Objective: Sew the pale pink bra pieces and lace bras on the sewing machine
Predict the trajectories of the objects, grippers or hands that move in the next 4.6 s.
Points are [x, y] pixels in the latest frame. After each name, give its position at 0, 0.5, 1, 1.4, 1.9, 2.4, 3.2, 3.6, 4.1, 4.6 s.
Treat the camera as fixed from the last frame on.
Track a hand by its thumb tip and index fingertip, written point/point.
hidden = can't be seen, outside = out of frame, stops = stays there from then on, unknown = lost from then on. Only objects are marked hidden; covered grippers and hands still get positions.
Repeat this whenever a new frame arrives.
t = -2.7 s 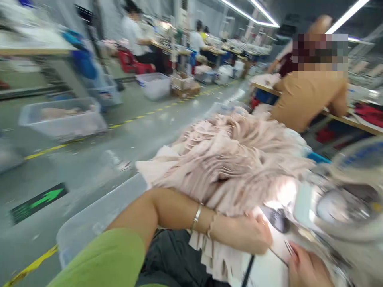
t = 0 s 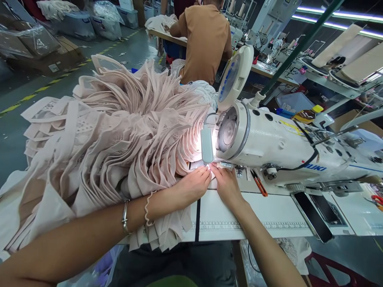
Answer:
pale pink bra piece: [194, 167] [194, 166] [195, 159] [194, 160] [195, 162] [195, 170] [196, 168] [195, 166] [195, 164] [195, 159]
left hand: [205, 179]/[211, 175] [204, 177]/[209, 174] [197, 172]/[197, 178] [195, 171]/[200, 174] [198, 174]/[199, 178] [202, 180]/[204, 181] [204, 180]/[211, 176] [202, 178]/[211, 173] [203, 176]/[208, 173] [198, 168]/[202, 174]
right hand: [221, 177]/[208, 167] [219, 175]/[208, 166] [221, 176]/[207, 168] [221, 178]/[207, 167] [210, 172]/[209, 171] [217, 173]/[208, 168] [221, 176]/[209, 166] [219, 175]/[208, 167] [220, 175]/[209, 168] [221, 177]/[206, 169]

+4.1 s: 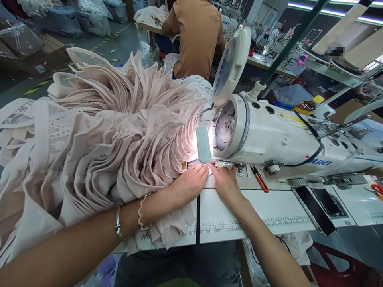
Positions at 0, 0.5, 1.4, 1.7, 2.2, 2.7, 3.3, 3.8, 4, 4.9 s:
pale pink bra piece: [193, 163] [192, 159] [195, 161] [196, 162] [196, 163] [196, 162] [196, 161] [195, 160] [195, 160] [194, 154]
left hand: [202, 176]/[207, 173] [196, 168]/[200, 174] [203, 169]/[201, 174] [199, 175]/[198, 182] [199, 175]/[196, 182] [198, 171]/[197, 179] [198, 172]/[196, 180] [196, 172]/[202, 175] [196, 172]/[204, 174] [203, 161]/[208, 165]
right hand: [219, 173]/[208, 166] [220, 176]/[205, 167] [216, 174]/[209, 171] [210, 177]/[208, 178] [213, 173]/[209, 177] [212, 175]/[208, 176] [216, 180]/[204, 178] [218, 176]/[205, 177] [218, 177]/[204, 177] [219, 176]/[204, 166]

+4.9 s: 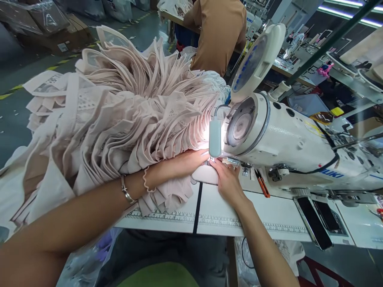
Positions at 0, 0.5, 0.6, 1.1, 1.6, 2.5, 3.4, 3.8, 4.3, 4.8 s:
pale pink bra piece: [201, 148] [201, 145] [202, 147] [202, 148] [200, 146] [201, 146] [202, 135] hidden hidden hidden
pale pink lace bra: hidden hidden hidden hidden hidden hidden hidden [171, 165] [189, 164] [183, 158]
left hand: [210, 156]/[213, 161] [203, 155]/[207, 160] [199, 158]/[201, 166] [206, 163]/[207, 159] [206, 163]/[207, 158] [207, 161]/[206, 159] [204, 151]/[209, 154] [177, 245]/[164, 244] [165, 211]/[150, 214] [179, 183]/[195, 182]
right hand: [222, 173]/[209, 162] [222, 168]/[217, 158] [223, 167]/[216, 159] [224, 169]/[215, 159] [224, 172]/[212, 160] [224, 171]/[212, 158] [216, 167]/[214, 158] [186, 167]/[183, 150] [206, 177]/[212, 173] [251, 177]/[248, 175]

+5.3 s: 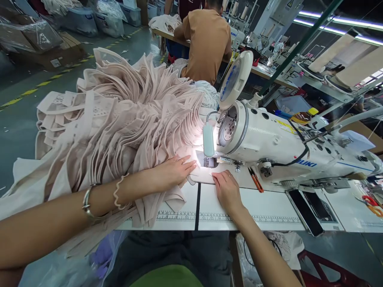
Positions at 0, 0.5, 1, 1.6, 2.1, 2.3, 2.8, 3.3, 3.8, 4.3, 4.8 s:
pale pink lace bra: [178, 156] [181, 158] [179, 157] [185, 166] [185, 164] [185, 163] [184, 163] [186, 161] [183, 160] [184, 158] [187, 154]
left hand: [180, 171]/[195, 169] [202, 174]/[206, 174] [194, 168]/[196, 170] [199, 180]/[212, 176] [200, 180]/[210, 172] [201, 178]/[207, 174] [200, 174]/[201, 177] [204, 176]/[209, 172] [203, 173]/[208, 170] [202, 170]/[206, 168] [199, 166]/[198, 171]
right hand: [216, 176]/[211, 177] [225, 174]/[222, 170] [219, 174]/[218, 172] [211, 173]/[211, 175] [215, 171]/[212, 174] [210, 177]/[209, 171] [214, 171]/[207, 165] [219, 171]/[208, 162] [219, 171]/[208, 162] [218, 170]/[207, 162] [220, 172]/[207, 165]

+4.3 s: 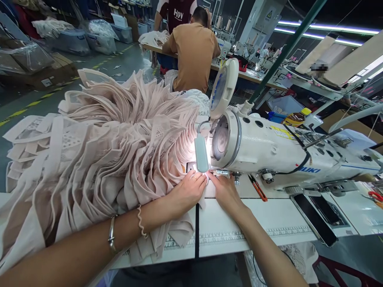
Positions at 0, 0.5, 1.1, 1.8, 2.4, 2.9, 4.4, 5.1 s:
pale pink lace bra: [180, 171] [182, 167] [183, 167] [185, 167] [185, 170] [185, 170] [188, 165] [189, 165]
left hand: [200, 184]/[204, 180] [196, 179]/[195, 185] [196, 178]/[199, 178] [199, 180]/[201, 183] [199, 185]/[197, 190] [197, 184]/[196, 189] [193, 183]/[193, 189] [182, 179]/[188, 182]
right hand: [217, 181]/[205, 172] [220, 183]/[205, 177] [219, 184]/[207, 177] [214, 183]/[207, 180] [212, 180]/[210, 185] [215, 189]/[203, 186] [217, 184]/[204, 176] [218, 181]/[208, 171]

